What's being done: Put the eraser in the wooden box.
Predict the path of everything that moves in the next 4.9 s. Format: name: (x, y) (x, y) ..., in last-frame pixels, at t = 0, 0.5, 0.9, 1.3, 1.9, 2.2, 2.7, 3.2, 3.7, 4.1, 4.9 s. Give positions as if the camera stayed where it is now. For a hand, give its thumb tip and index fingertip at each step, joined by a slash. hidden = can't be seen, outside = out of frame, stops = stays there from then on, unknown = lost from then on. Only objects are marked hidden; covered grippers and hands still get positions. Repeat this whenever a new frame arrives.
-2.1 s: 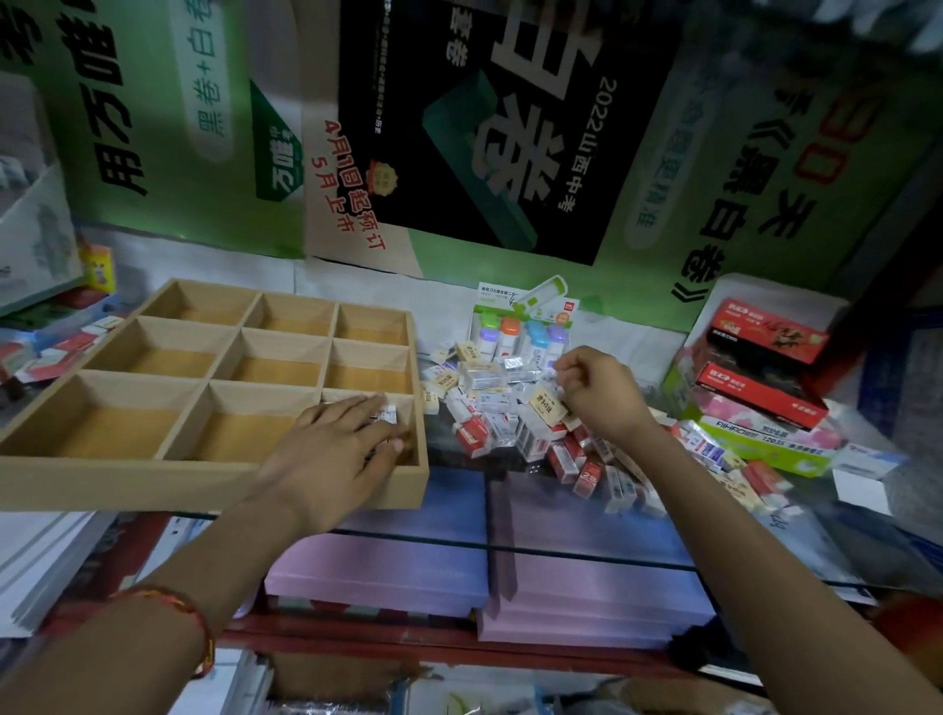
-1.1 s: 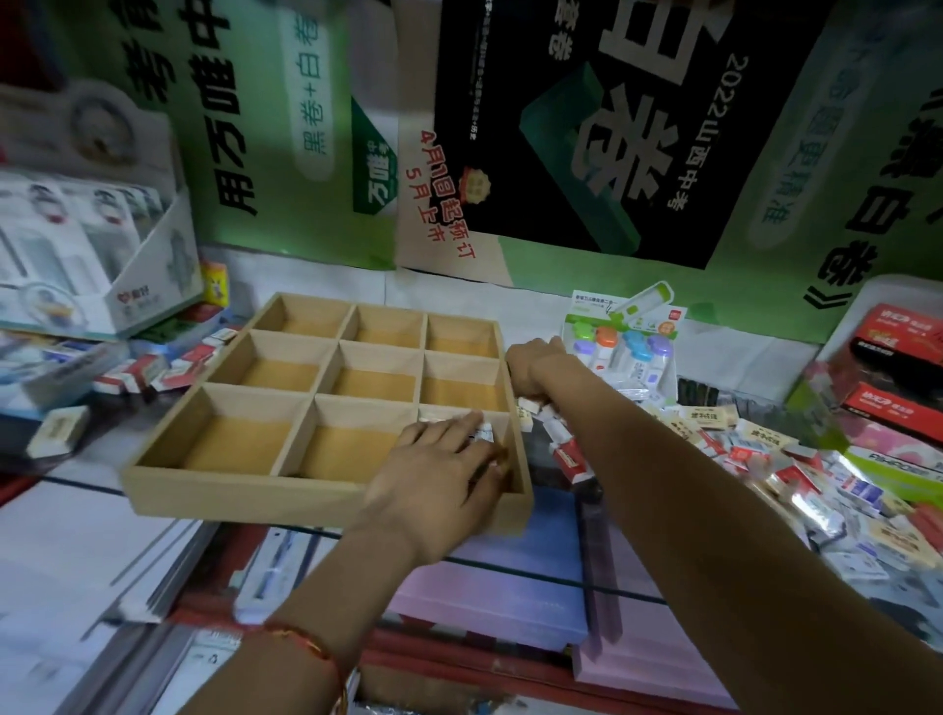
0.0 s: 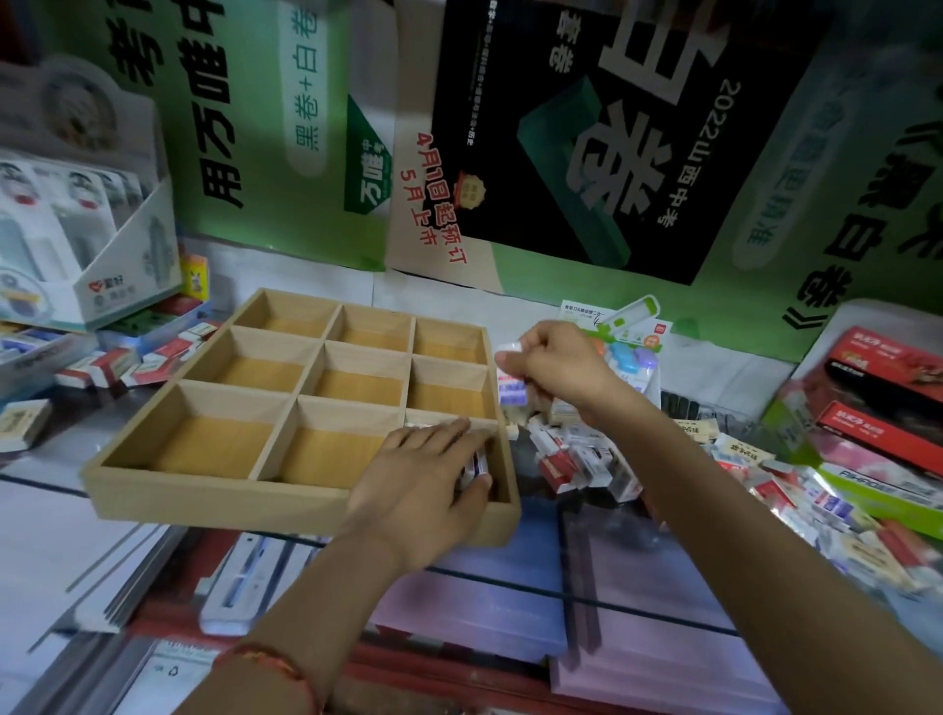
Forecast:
white and purple eraser: (511, 377) (493, 465) (492, 459) (488, 453) (496, 463) stops
small red and white eraser: hidden hidden hidden hidden hidden hidden hidden hidden (554, 452) (492, 479) (481, 477)
left hand: (498, 468)/(500, 409) (491, 464)/(477, 398) (449, 461)/(463, 429) (465, 457)/(485, 462) (486, 435)/(513, 450) (531, 497)/(529, 497) (484, 514)/(494, 498) (463, 520)/(488, 506) (384, 475)/(421, 441) (401, 487)/(441, 459) (431, 482)/(457, 442)
right hand: (496, 356)/(515, 361) (473, 419)/(494, 427) (486, 488)/(487, 439) (480, 473)/(497, 441) (769, 516)/(754, 518) (710, 486)/(711, 478) (685, 454)/(691, 427) (689, 521)/(673, 500) (543, 458)/(526, 440) (489, 477)/(474, 468) (532, 438)/(497, 410)

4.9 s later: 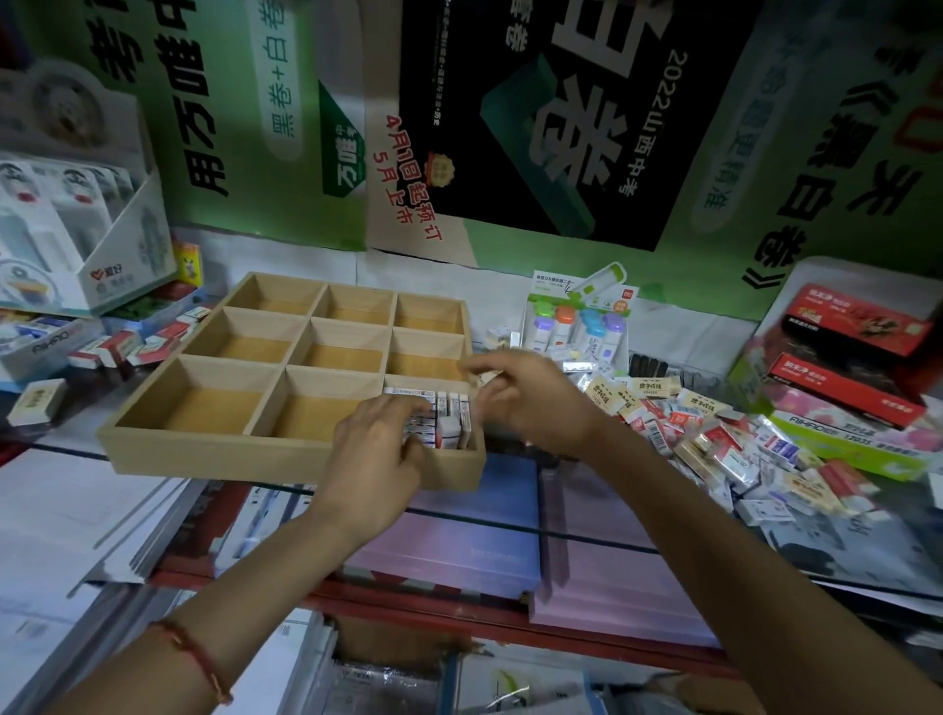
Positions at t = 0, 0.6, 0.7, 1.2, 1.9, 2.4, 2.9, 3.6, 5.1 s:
small red and white eraser: hidden (613, 451) (608, 455) (581, 446) (465, 420) (465, 430) stops
left hand: (405, 435)/(428, 399) (452, 430)/(454, 418) (455, 429)/(455, 416) (448, 436)/(452, 410) (443, 434)/(448, 416) (443, 436)/(451, 418) (445, 437)/(452, 414) (466, 433)/(463, 413) (463, 427)/(463, 412)
right hand: (494, 393)/(463, 370) (636, 437)/(627, 434) (617, 438)/(621, 445) (578, 454)/(569, 438) (466, 414)/(465, 406) (459, 436)/(455, 421) (468, 428)/(464, 418) (730, 416)/(708, 418) (620, 426)/(603, 409)

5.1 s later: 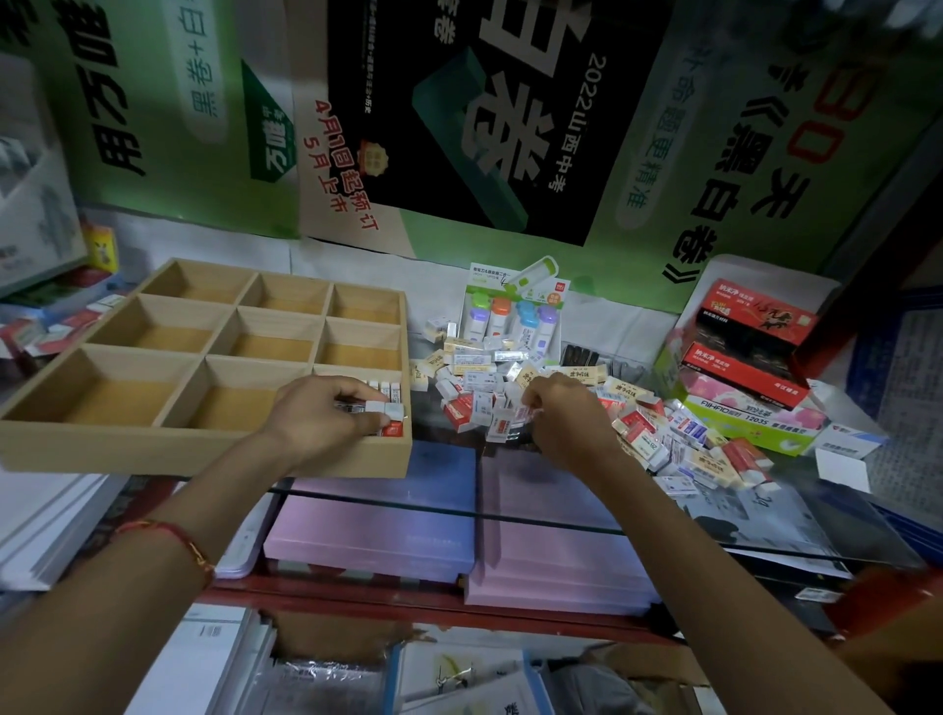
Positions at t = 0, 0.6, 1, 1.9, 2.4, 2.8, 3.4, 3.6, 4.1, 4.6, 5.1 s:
red and cream sleeved eraser: hidden (556, 427) (559, 438) (541, 455) (541, 455) (541, 455) (541, 455) (541, 455) (495, 464) (479, 491) (314, 414)
red and cream sleeved eraser: hidden hidden hidden (576, 460) (576, 460) (576, 460) (576, 460) (576, 460) (556, 460) (537, 459) (540, 461)
left hand: (391, 414)/(390, 399) (391, 414)/(390, 399) (391, 415)/(388, 399) (391, 417)/(391, 403) (394, 403)/(393, 399) (388, 402)/(393, 400) (383, 398)/(391, 398) (383, 400)/(390, 400) (481, 462)/(496, 426) (497, 504)/(506, 448) (320, 446)/(320, 379)
right hand: (546, 411)/(531, 396) (562, 426)/(568, 422) (562, 444)/(566, 426) (595, 406)/(595, 397) (605, 365)/(585, 359) (555, 370)/(544, 364) (474, 426)/(471, 353) (521, 410)/(513, 382) (512, 512)/(499, 487) (538, 511)/(534, 478) (539, 479)/(528, 483)

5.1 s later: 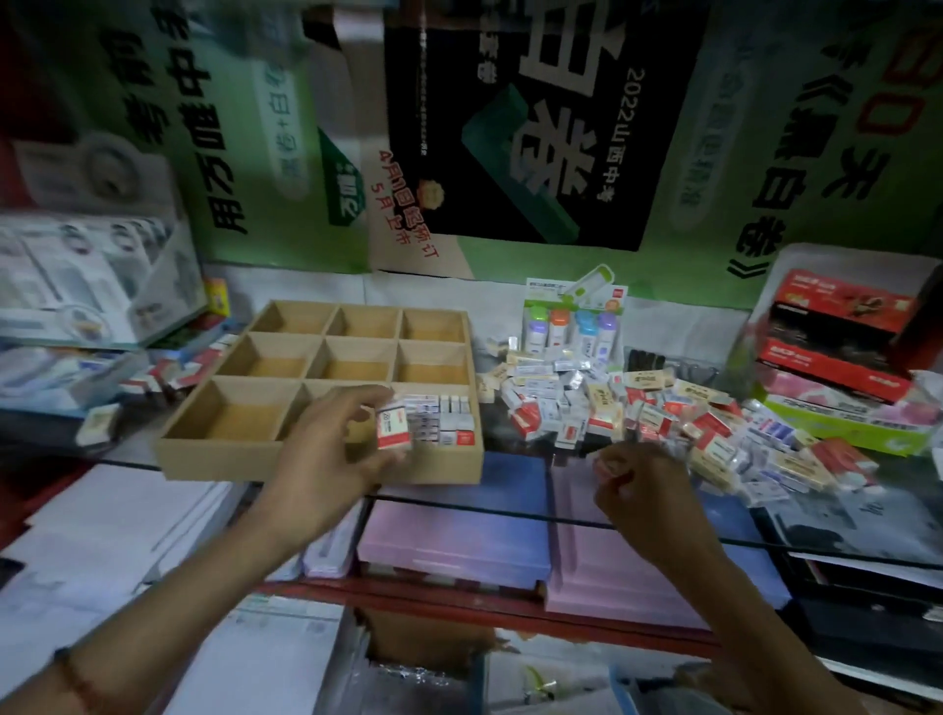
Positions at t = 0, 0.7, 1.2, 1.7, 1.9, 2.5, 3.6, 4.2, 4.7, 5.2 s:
red and cream sleeved eraser: (393, 427) (353, 420) (391, 417) hidden hidden hidden hidden hidden hidden hidden
red and cream sleeved eraser: (607, 466) (376, 381) (397, 386) (365, 404) (373, 408) (383, 423) stops
red and cream sleeved eraser: hidden hidden hidden hidden hidden hidden hidden (606, 423) (605, 416) (605, 448)
left hand: (401, 454)/(399, 394) (330, 410)/(326, 405) (355, 411)/(366, 416) (334, 396)/(359, 399) (342, 403)/(362, 403) (358, 423)/(354, 439) (414, 477)/(401, 435) (549, 456)/(530, 455) (571, 479)/(579, 472) (598, 414)/(627, 428)
right hand: (606, 482)/(595, 486) (364, 383)/(361, 365) (380, 384)/(384, 376) (360, 398)/(364, 392) (363, 404)/(365, 386) (419, 488)/(429, 460) (472, 486)/(468, 459) (658, 481)/(656, 464) (592, 417)/(613, 393) (609, 447)/(602, 436)

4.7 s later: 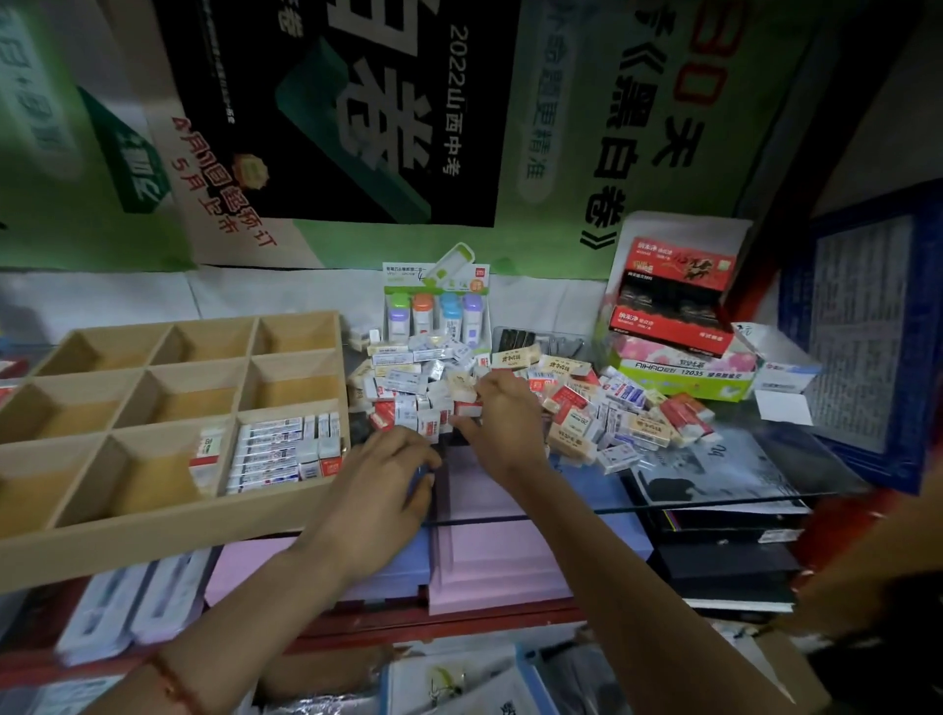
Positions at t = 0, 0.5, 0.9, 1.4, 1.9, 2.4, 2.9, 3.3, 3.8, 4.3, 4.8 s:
red and cream sleeved eraser: (467, 402) (457, 440) (439, 455) (443, 457) (442, 445) (143, 440) (206, 432) (206, 441) stops
red and cream sleeved eraser: hidden hidden hidden hidden (580, 425) (333, 410) (246, 411) (212, 412) (136, 421) (181, 464) hidden
left hand: (425, 478)/(437, 468) (451, 403)/(482, 414) (444, 437)/(458, 437) (445, 440)/(459, 442) (442, 435)/(456, 438) (147, 426)/(133, 423) (206, 416)/(205, 442) (179, 411)/(182, 437) (162, 442)/(167, 388) (186, 467)/(176, 461) (268, 418)/(278, 395)
right hand: (456, 405)/(477, 377) (462, 438)/(457, 426) (614, 440)/(619, 408) (609, 438)/(615, 419) (596, 424)/(599, 427) (355, 392)/(340, 384) (269, 392)/(262, 387) (230, 387)/(223, 382) (160, 383)/(158, 388) (257, 377)/(239, 384) (589, 416)/(575, 416)

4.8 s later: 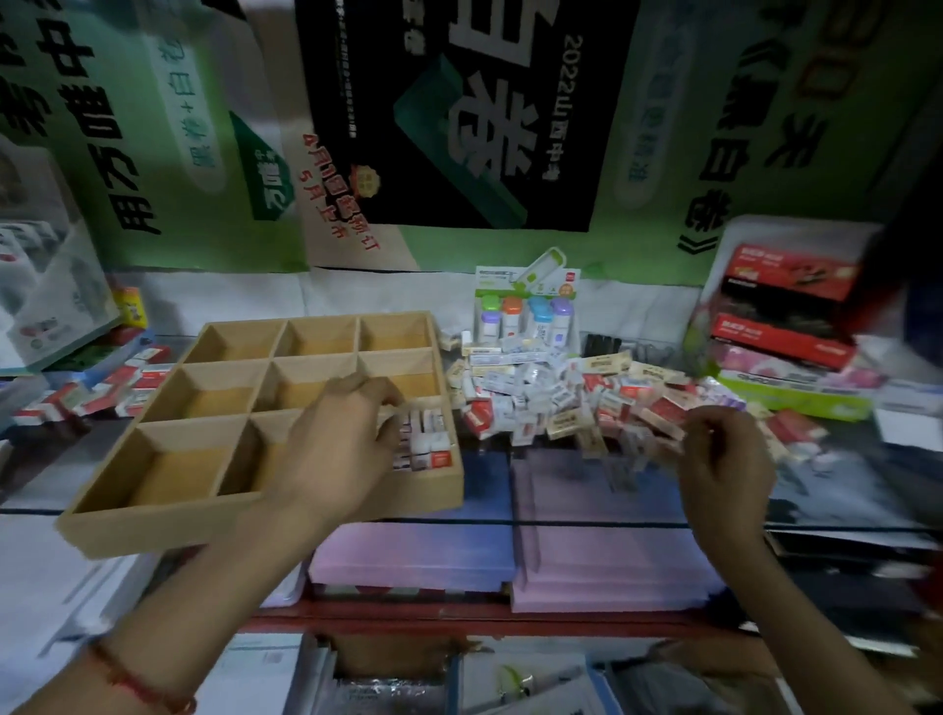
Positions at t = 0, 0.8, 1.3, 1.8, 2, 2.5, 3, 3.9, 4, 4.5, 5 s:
red and cream sleeved eraser: (666, 414) (670, 412) (679, 383) (595, 438) (571, 438) (523, 446) (541, 464) (275, 441) (290, 437) (304, 438) (304, 438)
red and cream sleeved eraser: hidden hidden hidden hidden hidden (611, 406) (606, 398) (460, 418) (445, 418) (329, 410) (292, 426)
left hand: (392, 410)/(399, 389) (620, 477)/(597, 427) (616, 426)/(607, 428) (564, 420)/(578, 434) (557, 452)/(566, 434) (509, 451)/(503, 453) (529, 470)/(526, 445) (283, 444)/(260, 432) (294, 437)/(272, 429) (273, 427)/(278, 409) (290, 393)/(269, 403)
right hand: (701, 426)/(682, 426) (700, 429)/(709, 397) (683, 394)/(693, 407) (602, 444)/(605, 436) (615, 439)/(589, 420) (624, 399)/(619, 383) (616, 413)/(611, 419) (472, 433)/(468, 427) (456, 433)/(449, 429) (338, 404)/(334, 394) (361, 377)/(348, 363)

